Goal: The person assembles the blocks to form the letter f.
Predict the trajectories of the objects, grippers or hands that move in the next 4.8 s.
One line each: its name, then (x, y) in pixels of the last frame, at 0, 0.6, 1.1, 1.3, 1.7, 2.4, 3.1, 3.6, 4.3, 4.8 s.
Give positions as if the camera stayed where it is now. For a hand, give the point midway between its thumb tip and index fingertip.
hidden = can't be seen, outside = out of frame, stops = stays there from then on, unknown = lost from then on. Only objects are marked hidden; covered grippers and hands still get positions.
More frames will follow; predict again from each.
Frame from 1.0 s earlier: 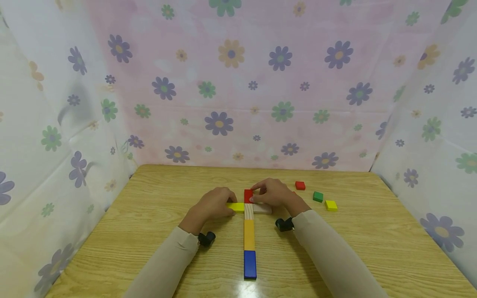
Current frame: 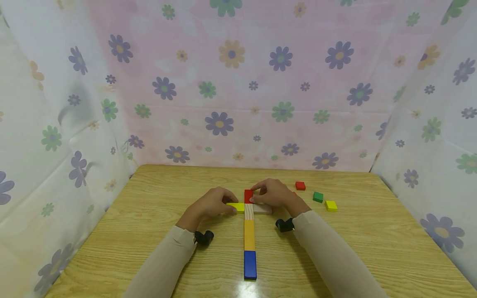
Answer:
right hand: (255, 196) (255, 195) (256, 194) (257, 191) (261, 187) (272, 183) (287, 184) (295, 187) (296, 197) (297, 197)

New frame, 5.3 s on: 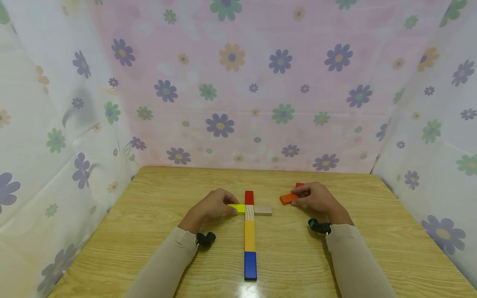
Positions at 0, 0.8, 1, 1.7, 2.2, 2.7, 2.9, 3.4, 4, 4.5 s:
orange rectangular block: (289, 199) (287, 196) (286, 194) (281, 188) (275, 184) (270, 182) (269, 182) (267, 182) (262, 186) (259, 187)
right hand: (297, 198) (295, 196) (294, 194) (288, 189) (283, 185) (277, 182) (276, 182) (273, 182) (269, 186) (266, 186)

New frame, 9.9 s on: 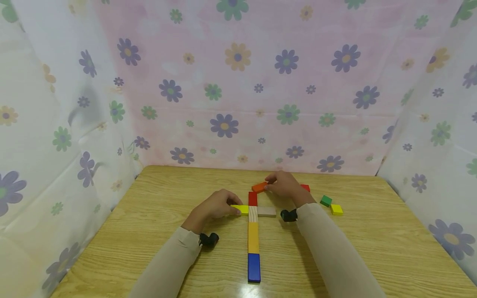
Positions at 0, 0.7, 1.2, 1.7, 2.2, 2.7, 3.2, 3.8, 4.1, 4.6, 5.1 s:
right hand: (269, 184) (279, 181) (287, 178) (297, 174) (310, 179) (309, 186) (309, 189) (310, 190) (310, 189) (308, 188) (308, 185)

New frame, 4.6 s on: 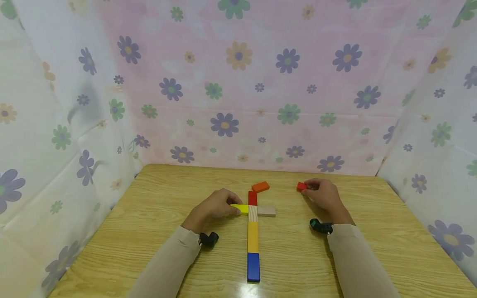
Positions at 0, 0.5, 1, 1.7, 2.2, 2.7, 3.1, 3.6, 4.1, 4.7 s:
small red square block: (302, 187) (302, 183) (297, 177) (287, 177) (280, 182) (277, 185) stops
right hand: (308, 188) (308, 185) (304, 179) (293, 179) (286, 185) (283, 188) stops

